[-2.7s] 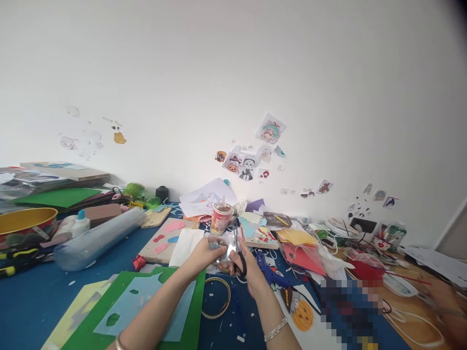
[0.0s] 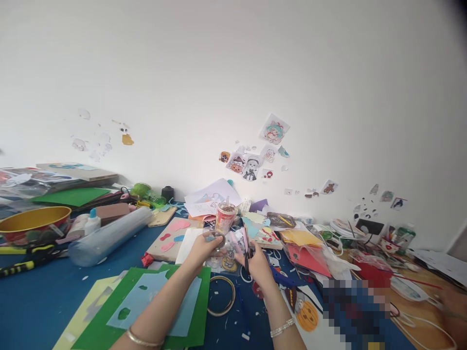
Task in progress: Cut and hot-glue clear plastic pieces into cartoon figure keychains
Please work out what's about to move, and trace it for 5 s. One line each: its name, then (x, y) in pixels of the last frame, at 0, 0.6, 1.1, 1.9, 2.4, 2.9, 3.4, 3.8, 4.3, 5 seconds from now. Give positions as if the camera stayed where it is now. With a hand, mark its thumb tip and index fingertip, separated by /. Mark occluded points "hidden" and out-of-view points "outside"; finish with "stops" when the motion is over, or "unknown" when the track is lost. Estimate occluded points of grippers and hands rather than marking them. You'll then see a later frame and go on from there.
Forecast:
clear plastic piece with cartoon figure: (221, 244) (217, 240) (235, 246) (240, 247) (240, 248) (242, 245) (242, 246) (242, 253) (238, 253) (235, 253)
left hand: (228, 237)/(223, 237) (224, 233)/(221, 233) (230, 235)/(240, 239) (239, 244)/(245, 241) (243, 248)/(239, 251) (248, 252)/(242, 251) (243, 246)/(241, 246) (244, 249)/(237, 253) (238, 241)/(231, 251) (242, 245)/(241, 244)

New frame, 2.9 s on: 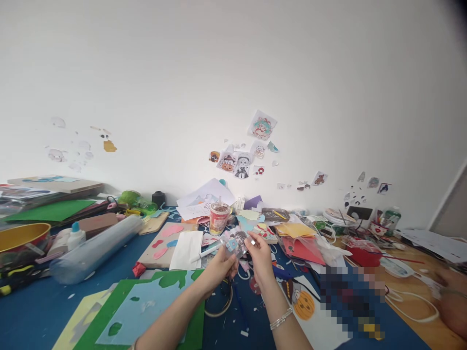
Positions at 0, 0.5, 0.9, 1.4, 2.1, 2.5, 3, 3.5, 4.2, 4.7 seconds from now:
clear plastic piece with cartoon figure: (236, 244) (235, 245) (236, 252) (232, 253) (229, 253) (232, 251) (232, 249) (231, 250) (227, 252) (226, 252)
left hand: (241, 250)/(236, 250) (236, 245)/(235, 245) (237, 249)/(231, 252) (231, 241)/(225, 251) (235, 244)/(235, 243) (231, 241)/(230, 249) (229, 241)/(226, 250) (234, 245)/(230, 250) (234, 241)/(232, 246) (229, 237)/(229, 244)
right hand: (246, 238)/(247, 232) (243, 240)/(243, 231) (246, 238)/(241, 239) (243, 241)/(238, 237) (236, 246)/(234, 241) (238, 244)/(237, 236) (237, 245)/(237, 243) (237, 245)/(239, 244) (234, 246)/(233, 247) (233, 245)/(231, 251)

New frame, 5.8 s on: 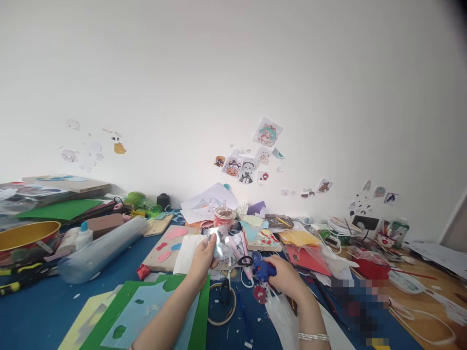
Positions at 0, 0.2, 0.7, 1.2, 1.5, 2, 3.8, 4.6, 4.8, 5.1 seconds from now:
clear plastic piece with cartoon figure: (222, 247) (221, 248) (225, 250) (228, 252) (227, 251) (229, 251) (230, 251) (229, 254) (234, 255) (237, 256)
blue hot glue gun: (264, 269) (269, 259) (265, 252) (263, 253) (266, 251) (264, 252) (267, 250) (247, 274) stops
left hand: (218, 232)/(216, 246) (218, 232)/(217, 246) (221, 234)/(222, 250) (224, 237)/(227, 252) (222, 235)/(225, 252) (222, 235)/(227, 250) (225, 237)/(227, 250) (227, 238)/(228, 251) (232, 242)/(232, 251) (229, 243)/(232, 248)
right hand: (275, 277)/(262, 262) (270, 263)/(265, 255) (261, 252)/(261, 255) (259, 254)/(259, 255) (261, 253)/(262, 254) (260, 252)/(261, 256) (262, 249)/(264, 248) (247, 252)/(245, 242) (240, 254)/(240, 251) (244, 252)/(244, 249)

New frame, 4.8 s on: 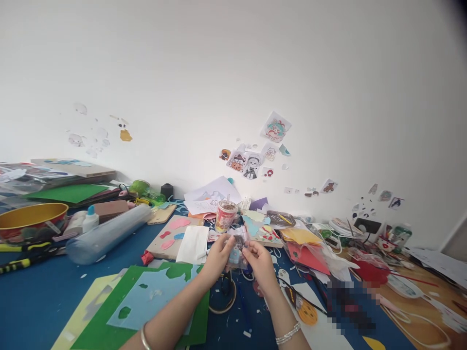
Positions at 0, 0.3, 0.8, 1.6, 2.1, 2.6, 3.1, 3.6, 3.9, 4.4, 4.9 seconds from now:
clear plastic piece with cartoon figure: (236, 248) (239, 249) (247, 285) (237, 323) (242, 320) (240, 324) (256, 274) (257, 268) (257, 267) (256, 279) (257, 281)
left hand: (236, 236)/(235, 244) (232, 236)/(235, 241) (242, 282)/(238, 288) (218, 330)/(215, 335) (223, 325)/(219, 333) (220, 331)/(214, 337) (253, 289)/(237, 300) (253, 288)/(235, 299) (256, 290)/(243, 289) (252, 294)/(238, 298) (251, 299)/(242, 300)
right hand: (243, 247)/(242, 245) (247, 245)/(246, 242) (259, 282)/(259, 280) (251, 308)/(241, 310) (255, 332)/(252, 334) (252, 330)/(249, 343) (259, 289)/(265, 268) (263, 285)/(273, 256) (264, 285)/(273, 257) (280, 279)/(269, 275) (270, 271)/(269, 270)

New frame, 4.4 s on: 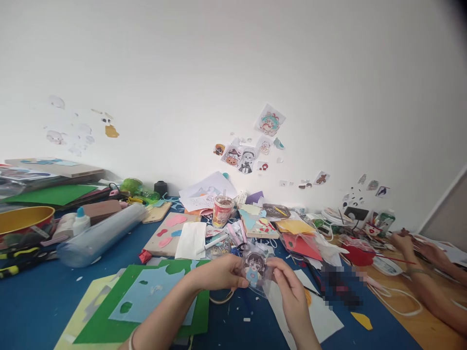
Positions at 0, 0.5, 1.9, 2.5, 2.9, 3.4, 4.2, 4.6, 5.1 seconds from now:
clear plastic piece with cartoon figure: (255, 270) (256, 271) (246, 247) (244, 248) (244, 249) (244, 249) (240, 255) (240, 255) (236, 251)
left hand: (251, 285)/(238, 289) (250, 289)/(242, 290) (248, 244)/(240, 255) (246, 240)/(243, 237) (245, 240)/(240, 229) (243, 239)/(242, 243) (235, 236)/(241, 237) (232, 236)/(236, 236) (228, 235)/(233, 235)
right hand: (277, 268)/(267, 266) (267, 261)/(266, 261) (253, 237)/(250, 233) (257, 239)/(253, 233) (256, 237)/(251, 233) (255, 236)/(251, 231) (249, 241)/(247, 237) (248, 244)/(246, 236) (247, 246)/(246, 232)

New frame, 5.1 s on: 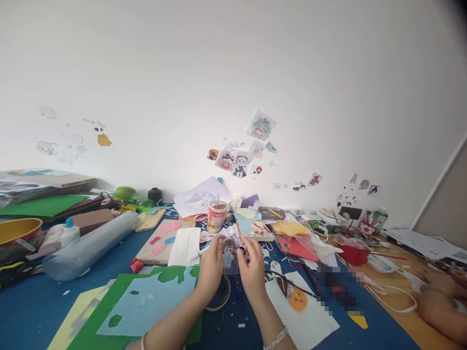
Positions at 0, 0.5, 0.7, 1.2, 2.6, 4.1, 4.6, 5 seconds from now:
left hand: (221, 240)/(226, 240) (221, 240)/(226, 240) (224, 240)/(229, 243) (224, 240)/(229, 245) (226, 241)/(229, 245) (223, 239)/(226, 242) (215, 234)/(231, 242) (241, 247)/(243, 254)
right hand: (240, 249)/(239, 236) (241, 249)/(240, 239) (236, 252)/(235, 242) (237, 247)/(233, 241) (238, 249)/(238, 253) (242, 245)/(237, 242) (244, 245)/(237, 246) (243, 245)/(238, 246)

